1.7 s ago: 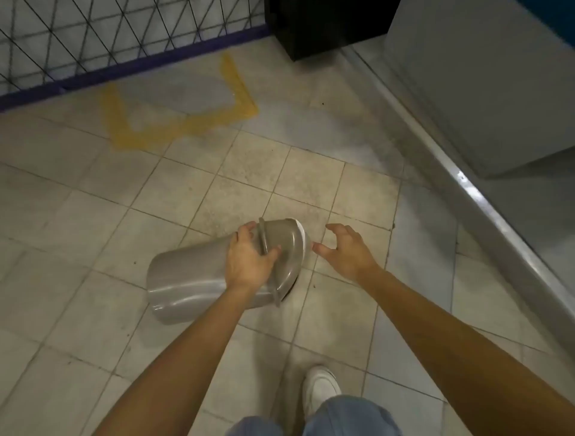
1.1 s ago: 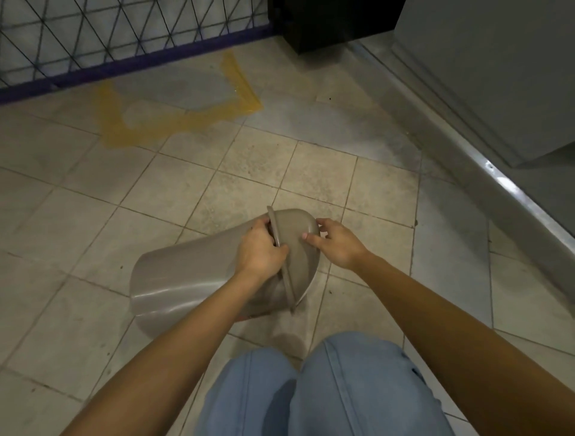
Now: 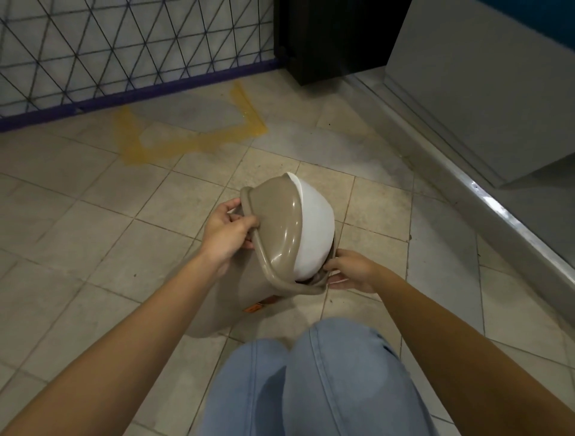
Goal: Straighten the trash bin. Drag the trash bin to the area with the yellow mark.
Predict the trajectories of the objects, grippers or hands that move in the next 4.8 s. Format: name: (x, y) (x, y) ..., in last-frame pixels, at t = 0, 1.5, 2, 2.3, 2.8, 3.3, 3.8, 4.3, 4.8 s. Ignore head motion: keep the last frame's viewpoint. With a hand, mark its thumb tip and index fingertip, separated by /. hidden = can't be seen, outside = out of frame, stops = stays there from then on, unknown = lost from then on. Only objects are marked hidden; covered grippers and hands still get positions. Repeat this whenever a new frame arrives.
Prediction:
beige trash bin with white swing lid: (265, 253) (256, 237) (254, 233) (247, 219) (238, 193) (231, 174) (218, 157) (219, 136) (210, 126)
left hand: (257, 222)/(240, 198) (190, 235)/(184, 216) (244, 278)/(192, 210) (239, 264)/(185, 198) (233, 232)/(181, 180) (225, 212)/(177, 165) (212, 193)/(165, 148) (216, 166)/(171, 126) (201, 154)/(164, 127)
right hand: (323, 268)/(320, 261) (295, 256)/(311, 207) (289, 272)/(300, 192) (282, 255)/(299, 177) (272, 226)/(280, 154) (265, 202)/(272, 137) (250, 185)/(257, 123) (251, 163)/(257, 104) (237, 152)/(246, 98)

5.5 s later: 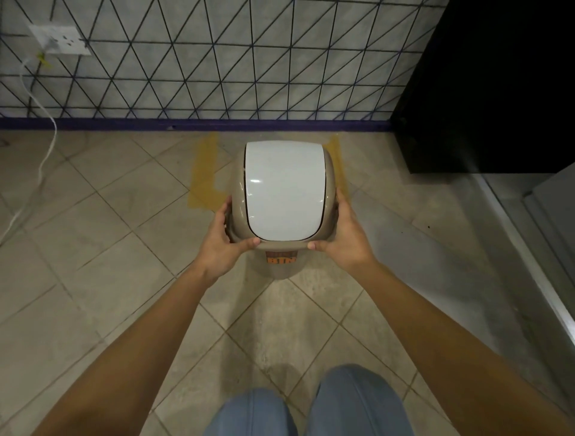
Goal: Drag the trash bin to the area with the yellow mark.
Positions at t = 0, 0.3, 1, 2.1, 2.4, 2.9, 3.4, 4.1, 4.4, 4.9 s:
beige trash bin with white swing lid: (284, 206) (280, 192) (271, 166) (269, 143) (269, 141) (270, 126) (272, 101) (271, 79) stops
left hand: (260, 239)/(229, 196) (258, 224)/(229, 184) (251, 195)/(227, 161) (255, 170)/(226, 129) (254, 170)/(228, 124) (254, 152)/(229, 107) (256, 130)/(234, 86) (259, 102)/(237, 65) (258, 99)/(236, 63) (252, 100)/(234, 63)
right hand: (305, 247)/(336, 187) (300, 230)/(330, 173) (291, 201)/(320, 148) (285, 175)/(309, 122) (285, 174)/(314, 121) (286, 157)/(313, 106) (287, 131)/(311, 84) (286, 106)/(308, 66) (285, 102)/(307, 64) (289, 102)/(306, 67)

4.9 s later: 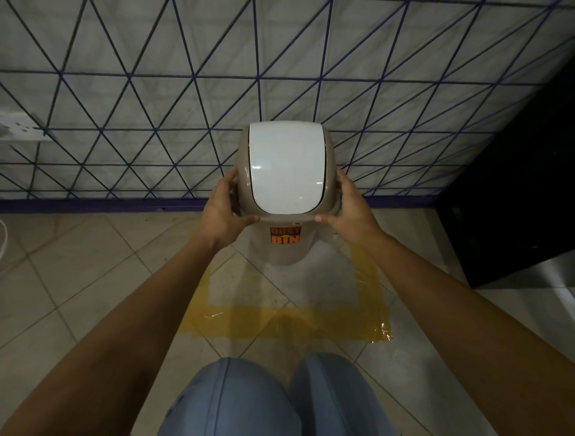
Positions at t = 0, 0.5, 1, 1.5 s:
left hand: (259, 218)/(235, 167) (260, 217)/(237, 168) (267, 218)/(239, 167) (271, 198)/(246, 153)
right hand: (312, 219)/(335, 169) (311, 217)/(334, 167) (304, 217)/(336, 163) (310, 198)/(350, 151)

